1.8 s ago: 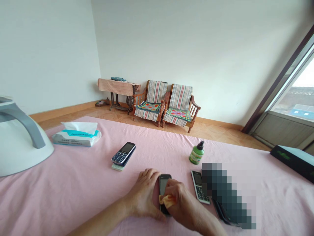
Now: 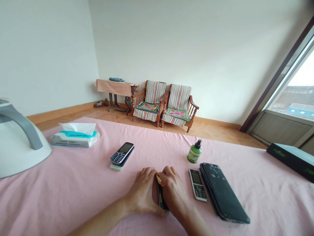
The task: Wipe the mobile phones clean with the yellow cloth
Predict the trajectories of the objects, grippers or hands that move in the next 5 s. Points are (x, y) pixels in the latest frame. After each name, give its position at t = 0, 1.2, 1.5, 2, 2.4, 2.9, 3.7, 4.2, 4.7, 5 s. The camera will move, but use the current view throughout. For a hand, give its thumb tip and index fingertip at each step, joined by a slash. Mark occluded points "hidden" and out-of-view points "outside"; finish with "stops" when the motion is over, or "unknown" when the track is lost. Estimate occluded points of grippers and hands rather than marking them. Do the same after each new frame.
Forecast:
yellow cloth: (159, 178) (162, 177) (163, 176) (171, 173) (160, 176) (168, 180) (175, 201) (174, 194) (169, 185) (169, 181)
black touchscreen phone: (162, 193) (164, 191) (164, 191) (166, 189) (164, 193) (166, 188) (166, 188) (167, 187) (165, 190) (166, 190)
left hand: (162, 213)/(160, 183) (166, 217)/(166, 189) (166, 218)/(166, 189) (165, 218)/(166, 188) (165, 213)/(170, 189) (165, 213)/(169, 189) (166, 212)/(168, 190) (164, 215)/(167, 171) (164, 215)/(169, 170) (165, 216)/(168, 168)
right hand: (161, 179)/(158, 184) (165, 177)/(158, 180) (165, 177)/(159, 180) (172, 174)/(165, 169) (163, 176)/(159, 182) (169, 181)/(164, 186) (174, 200)/(167, 203) (174, 194)/(169, 202) (173, 189)/(165, 190) (172, 186)/(164, 186)

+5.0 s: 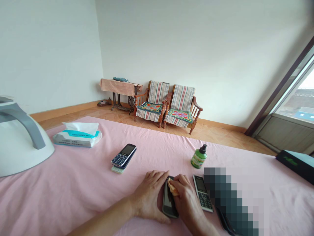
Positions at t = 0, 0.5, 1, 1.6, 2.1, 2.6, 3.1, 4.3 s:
yellow cloth: (173, 187) (172, 198) (173, 184) (167, 184) (173, 182) (175, 189) (171, 193) (179, 209)
left hand: (168, 225)/(172, 174) (170, 226)/(171, 174) (170, 221)/(170, 177) stops
right hand: (176, 193)/(167, 193) (173, 199)/(166, 202) (175, 187)/(168, 190) (174, 186)/(164, 184) (175, 183)/(167, 185) (178, 189)/(174, 197) (174, 195)/(171, 201) (180, 207)/(176, 218)

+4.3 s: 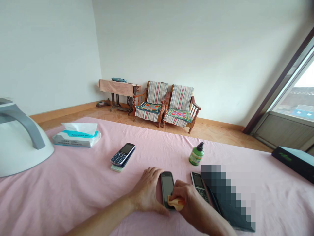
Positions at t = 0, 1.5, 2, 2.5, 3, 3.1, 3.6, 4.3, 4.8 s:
yellow cloth: (176, 203) (174, 209) (177, 208) (174, 209) (178, 209) (173, 210) (173, 210) (177, 189) (178, 192)
right hand: (177, 202)/(173, 212) (179, 208)/(174, 214) (180, 209)/(174, 212) (176, 209)/(171, 214) (180, 208)/(174, 214) (177, 209)/(171, 215) (178, 209)/(172, 216) (182, 193)/(175, 193) (184, 197)/(177, 199)

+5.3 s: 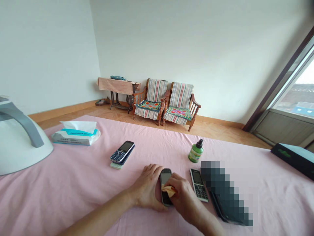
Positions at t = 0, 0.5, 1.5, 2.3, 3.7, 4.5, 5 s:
yellow cloth: (169, 191) (167, 194) (177, 199) (177, 189) (180, 179) (178, 176) (174, 183)
left hand: (166, 211)/(168, 175) (165, 213)/(168, 175) (166, 211)/(168, 172) (168, 208)/(168, 168) (163, 193)/(166, 193) (163, 189)/(166, 192) (164, 189)/(168, 191)
right hand: (173, 191)/(168, 195) (171, 198)/(164, 203) (181, 201)/(172, 206) (180, 192)/(175, 194) (179, 179)/(174, 180) (177, 179)/(172, 181) (176, 183)/(169, 182)

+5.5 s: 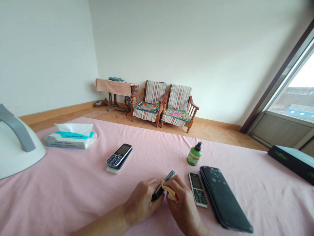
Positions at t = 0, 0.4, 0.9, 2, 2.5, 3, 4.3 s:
yellow cloth: (170, 191) (173, 186) (164, 199) (168, 192) (173, 186) (165, 198) (169, 192)
left hand: (164, 194)/(167, 196) (160, 195)/(166, 196) (163, 197)/(164, 197) (161, 195)/(163, 197) (158, 197)/(163, 197) (161, 197)/(161, 199) (160, 196)/(160, 199)
right hand: (170, 194)/(162, 194) (175, 189)/(166, 186) (167, 197)/(155, 189) (171, 191)/(160, 185) (175, 187)/(165, 179) (167, 195)/(157, 187) (173, 192)/(162, 183)

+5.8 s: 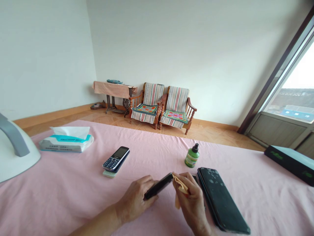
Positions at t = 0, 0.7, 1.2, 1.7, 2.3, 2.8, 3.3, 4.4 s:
yellow cloth: (180, 187) (177, 190) (177, 191) (175, 193) (172, 199) (170, 201) (172, 200) (174, 195)
left hand: (157, 194)/(159, 194) (160, 193)/(156, 197) (161, 193)/(156, 197) (162, 192)/(164, 191) stops
right hand: (176, 182)/(170, 176) (176, 189)/(167, 181) (174, 188)/(166, 182) (166, 188)/(166, 199) (172, 198)/(163, 189) (171, 200)/(161, 191) (172, 199)/(163, 193) (173, 196)/(164, 188)

